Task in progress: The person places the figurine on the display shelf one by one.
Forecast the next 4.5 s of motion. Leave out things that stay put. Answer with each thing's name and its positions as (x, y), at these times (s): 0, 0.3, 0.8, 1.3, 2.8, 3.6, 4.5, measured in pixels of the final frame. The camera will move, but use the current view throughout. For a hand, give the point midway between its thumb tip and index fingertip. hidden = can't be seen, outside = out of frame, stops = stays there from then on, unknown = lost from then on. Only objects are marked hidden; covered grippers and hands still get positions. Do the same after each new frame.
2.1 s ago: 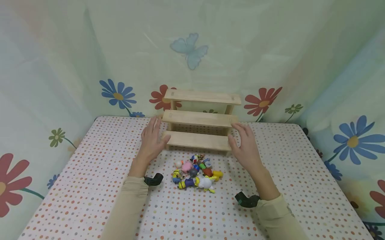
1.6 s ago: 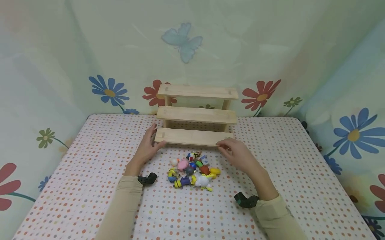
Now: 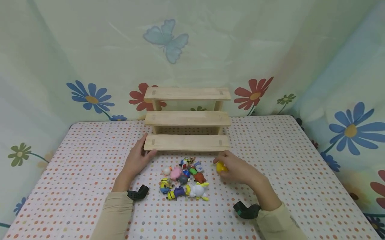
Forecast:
yellow duck figurine: (221, 167) (220, 168) (218, 171) (218, 169) (222, 141) stops
right hand: (226, 169) (226, 168) (227, 173) (227, 171) (231, 141) (214, 154) (207, 164)

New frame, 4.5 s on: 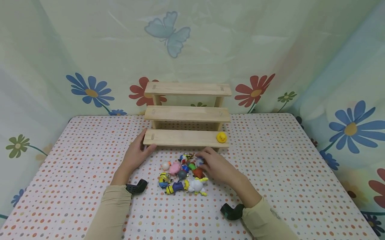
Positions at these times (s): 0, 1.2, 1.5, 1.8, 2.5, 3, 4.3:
small light blue figurine: (199, 162) (222, 131) (228, 113) (225, 111) stops
right hand: (206, 160) (231, 130) (237, 112) (233, 110) (232, 111) (232, 112) (189, 158)

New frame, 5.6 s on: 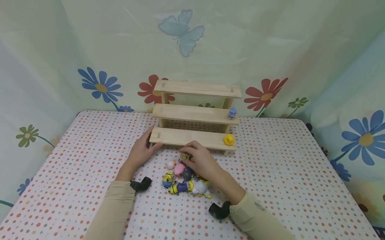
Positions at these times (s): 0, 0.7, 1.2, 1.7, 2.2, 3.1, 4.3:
small yellow and brown figurine: (185, 157) (176, 147) (160, 130) stops
white chicken figurine: (170, 165) (170, 165) (170, 165) (170, 165) (170, 165) (170, 162) (193, 132)
right hand: (189, 156) (181, 147) (166, 127) (166, 123) (167, 122) (177, 163) (199, 132)

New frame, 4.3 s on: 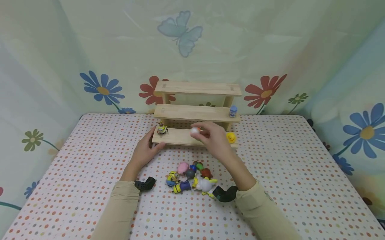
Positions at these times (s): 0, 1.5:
white chicken figurine: (195, 131) (235, 85)
right hand: (200, 131) (243, 82)

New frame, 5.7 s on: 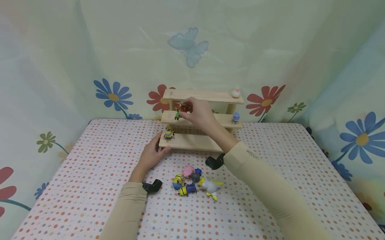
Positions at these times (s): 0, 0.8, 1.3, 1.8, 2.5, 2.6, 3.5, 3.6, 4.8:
gray and dark blue figurine: (196, 175) (196, 175) (196, 175) (196, 175) (196, 174) (196, 173) (198, 175) (198, 175) (202, 169)
right hand: (189, 109) (183, 103) (185, 102) (196, 153) (199, 174) (199, 174) (205, 172) (204, 174) (208, 176)

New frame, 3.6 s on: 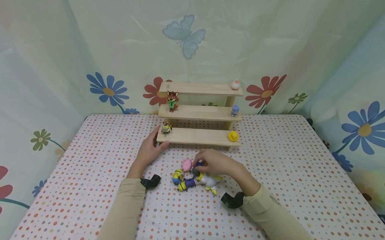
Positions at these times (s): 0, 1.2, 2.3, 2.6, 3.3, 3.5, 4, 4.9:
gray and dark blue figurine: (197, 169) (201, 164) (199, 152) (201, 143) (182, 129) (180, 129) (177, 129) (177, 129)
right hand: (204, 168) (207, 170) (207, 149) (208, 142) (189, 129) (186, 128) (185, 126) (191, 125)

